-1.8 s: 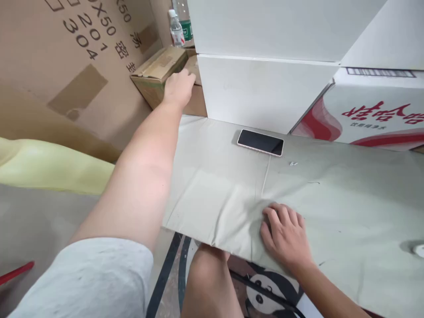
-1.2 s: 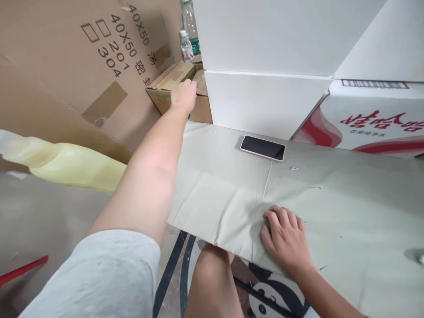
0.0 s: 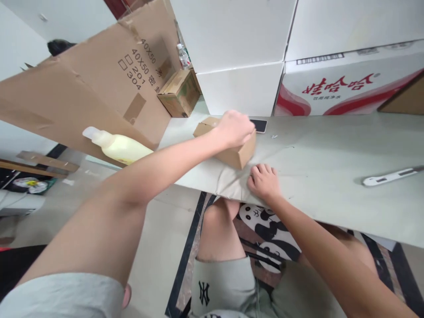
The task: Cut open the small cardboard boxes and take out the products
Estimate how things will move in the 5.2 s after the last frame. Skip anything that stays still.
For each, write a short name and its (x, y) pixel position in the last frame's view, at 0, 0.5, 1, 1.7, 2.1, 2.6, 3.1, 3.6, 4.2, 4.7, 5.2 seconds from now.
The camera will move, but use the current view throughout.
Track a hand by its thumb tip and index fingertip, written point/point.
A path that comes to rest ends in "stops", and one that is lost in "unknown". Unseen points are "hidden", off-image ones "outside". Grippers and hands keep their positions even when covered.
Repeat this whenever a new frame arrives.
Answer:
small plain cardboard box: (227, 144) (246, 153) (284, 162) (289, 164) (284, 164) (284, 164) (280, 163) stops
white utility knife: (391, 177) (391, 177) (387, 169) (353, 162) (331, 159) (327, 161) (324, 161) (325, 163) (329, 163) (339, 162) (385, 199)
left hand: (245, 134)/(244, 136) (244, 127)/(242, 135) (261, 143)/(264, 150) (260, 146)/(266, 153) stops
right hand: (250, 176)/(251, 176) (367, 182)/(375, 176) (387, 177)/(388, 177) (355, 144)/(339, 156) (324, 147)/(312, 158) (317, 153)/(313, 165) (309, 152)/(310, 165) (315, 158)/(314, 164) (324, 157)/(313, 161) (333, 154)/(331, 162) (353, 206)/(364, 198)

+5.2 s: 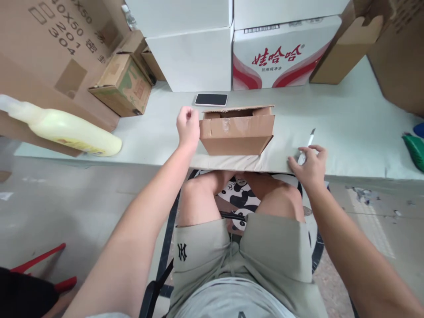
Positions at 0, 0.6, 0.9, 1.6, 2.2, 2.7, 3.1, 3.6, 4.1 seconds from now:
small plain cardboard box: (237, 132) (248, 150) (249, 156) (247, 149) (251, 149) (252, 150) (251, 150) (248, 150) (229, 150)
white utility knife: (307, 148) (310, 135) stops
yellow product box with blue lettering: hidden (247, 148) (247, 148) (247, 148) (247, 148) (249, 148) (251, 148) (253, 148) (241, 153)
right hand: (289, 158)/(296, 151) (295, 153)/(275, 155) (283, 158)/(260, 159) (283, 161)/(281, 152) (281, 162)/(281, 153) (281, 163)/(278, 154) (278, 164)/(275, 156) (270, 162)/(284, 151) (245, 176)/(269, 141)

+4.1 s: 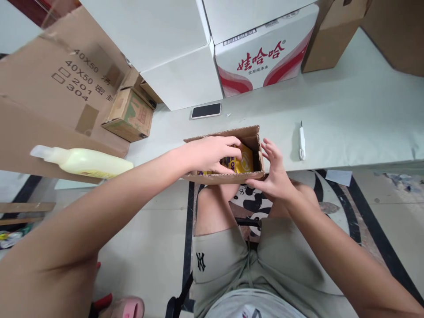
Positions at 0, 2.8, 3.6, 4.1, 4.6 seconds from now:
small plain cardboard box: (225, 159) (245, 104) stops
yellow product box with blue lettering: (237, 160) (238, 182) outside outside (342, 75)
left hand: (233, 171)/(236, 164) (215, 185)/(231, 143) outside (209, 17)/(210, 4) (214, 139)/(216, 135)
right hand: (245, 182)/(262, 144) (279, 205)/(261, 168) outside/(242, 15) outside (357, 71)/(354, 78)

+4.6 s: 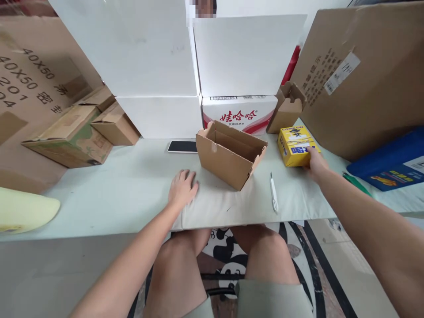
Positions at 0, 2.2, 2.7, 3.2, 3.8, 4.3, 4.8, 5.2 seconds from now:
small plain cardboard box: (230, 155) (230, 155) (230, 155) (230, 155) (231, 148) (303, 136) (284, 120) (284, 118)
small plain cardboard box: (117, 125) hidden hidden (133, 148) (227, 182) (217, 170) (214, 147) (204, 181)
yellow product box with blue lettering: (298, 146) hidden (278, 116) (278, 116) (278, 116) (278, 116) hidden hidden

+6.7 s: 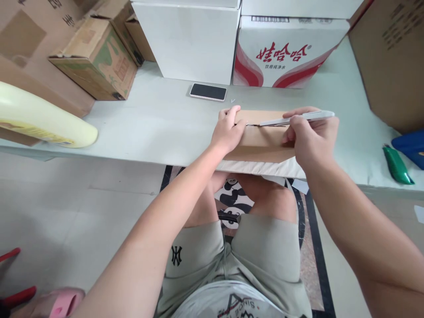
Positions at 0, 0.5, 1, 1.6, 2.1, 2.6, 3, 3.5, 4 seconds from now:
small plain cardboard box: (262, 135) (267, 136) (266, 135) (264, 136) (267, 139) (280, 146) (282, 154) (278, 148) (274, 144)
white utility knife: (295, 119) (346, 121) (356, 126) (319, 142) (311, 144) (312, 153) stops
yellow snack box with red logo: hidden hidden hidden (262, 127) (262, 127) (262, 127) (255, 157) (253, 144) (297, 97)
left hand: (240, 121)/(242, 109) (239, 122)/(240, 108) (239, 121)/(240, 109) (235, 117)/(230, 107) (235, 126)/(246, 124) (242, 150)/(237, 151) (244, 157)/(233, 158) (243, 152)/(234, 154) (243, 122)/(236, 131)
right hand: (288, 121)/(284, 122) (339, 126)/(340, 123) (357, 132)/(360, 126) (302, 156)/(304, 149) (304, 158)/(303, 151) (327, 152)/(326, 148) (268, 164)/(256, 153) (267, 155)/(265, 145) (318, 118)/(326, 92)

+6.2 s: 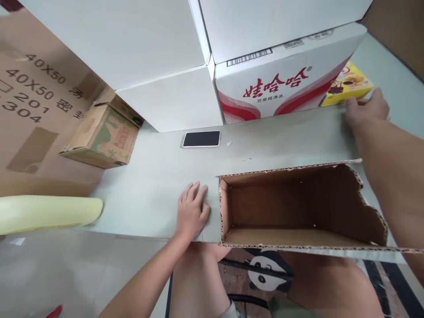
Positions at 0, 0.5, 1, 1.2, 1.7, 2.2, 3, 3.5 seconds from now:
small plain cardboard box: (298, 210) (298, 210) (352, 168) outside outside (370, 55) hidden hidden
yellow snack box with red logo: (347, 86) (357, 91) (357, 91) (357, 91) hidden hidden hidden hidden
cardboard box with green print: (103, 136) (103, 136) (103, 136) (103, 136) (103, 136) (103, 136) (109, 138) (111, 141)
left hand: (202, 202)/(206, 188) (206, 201)/(208, 186) (204, 201)/(207, 187) (204, 201)/(208, 187) (204, 199)/(206, 186) (208, 202)/(209, 188) (98, 154)/(82, 147) (106, 153)/(74, 149)
right hand: (347, 103)/(358, 95) (375, 127)/(358, 131) outside outside outside (286, 166)/(280, 157) (217, 214)/(218, 202) (218, 212)/(218, 201)

